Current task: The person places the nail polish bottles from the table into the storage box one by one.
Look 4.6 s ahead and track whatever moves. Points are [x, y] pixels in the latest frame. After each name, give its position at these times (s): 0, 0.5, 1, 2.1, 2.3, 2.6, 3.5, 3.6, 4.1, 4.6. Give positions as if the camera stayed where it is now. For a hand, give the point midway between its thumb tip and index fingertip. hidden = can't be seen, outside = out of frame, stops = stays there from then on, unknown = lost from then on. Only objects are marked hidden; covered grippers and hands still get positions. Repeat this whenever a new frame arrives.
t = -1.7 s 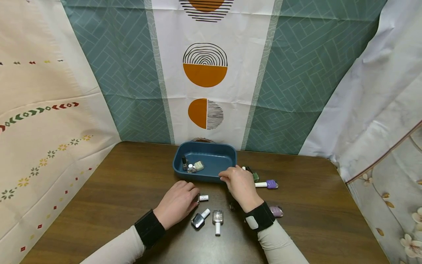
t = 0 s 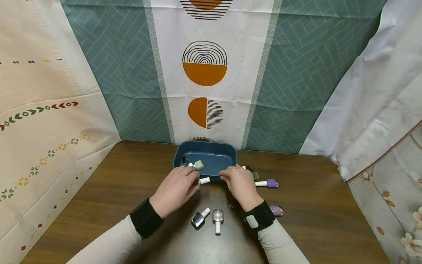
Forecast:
brownish glitter nail polish bottle with white cap: [202, 181] [202, 168] [201, 163] [200, 151] [199, 151] [200, 153] [200, 159] stops
left hand: [197, 184] [196, 172] [195, 167] [195, 154] [194, 155] [194, 155] [194, 160] stops

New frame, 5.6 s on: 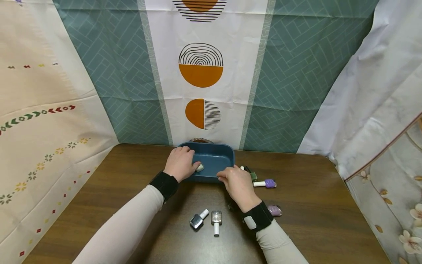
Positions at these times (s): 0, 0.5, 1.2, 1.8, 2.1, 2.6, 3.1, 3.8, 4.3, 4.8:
left hand: [194, 159] [195, 158] [193, 168] [192, 184] [192, 192] [197, 203] [200, 209] [201, 217] [200, 222] [199, 222]

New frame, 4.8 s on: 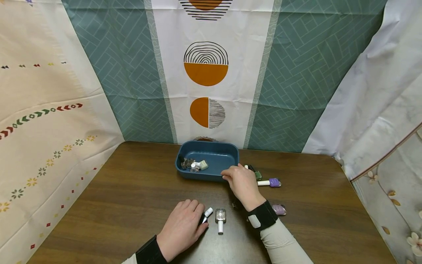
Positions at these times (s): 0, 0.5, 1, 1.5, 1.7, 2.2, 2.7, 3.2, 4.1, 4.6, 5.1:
dark navy nail polish bottle with white cap: [205, 216] [205, 216] [206, 216] [205, 215] [204, 212] [201, 203] [199, 194] [197, 180] [192, 159] stops
left hand: [203, 220] [202, 220] [203, 220] [201, 219] [201, 216] [198, 206] [197, 196] [194, 182] [188, 163] stops

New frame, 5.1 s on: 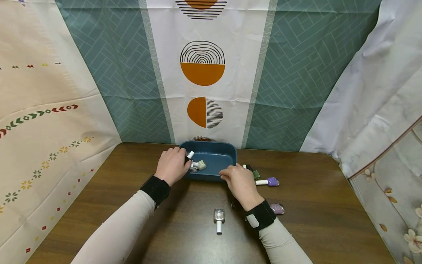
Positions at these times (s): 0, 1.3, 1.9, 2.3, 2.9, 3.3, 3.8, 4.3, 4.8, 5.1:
left hand: [185, 160] [183, 166] [183, 167] [184, 166] [182, 162] [186, 166] [192, 175] [197, 183] [204, 194] [208, 201]

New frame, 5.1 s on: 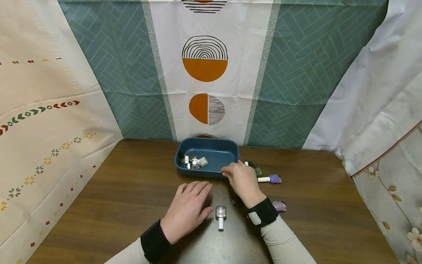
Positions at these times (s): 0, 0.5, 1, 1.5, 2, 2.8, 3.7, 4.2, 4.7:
silver glitter nail polish bottle with white cap: [221, 216] [221, 216] [221, 216] [221, 216] [222, 218] [222, 219] [220, 215] [209, 198] [199, 178]
left hand: [210, 198] [217, 207] [222, 217] [223, 219] [223, 219] [224, 220] [222, 216] [211, 198] [199, 177]

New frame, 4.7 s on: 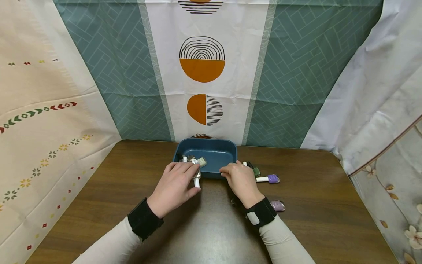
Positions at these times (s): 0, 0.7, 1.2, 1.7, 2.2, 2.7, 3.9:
silver glitter nail polish bottle with white cap: [197, 179] [187, 160] stops
left hand: [198, 178] [187, 159] [186, 156] [187, 157] [188, 158] [189, 160] [186, 155]

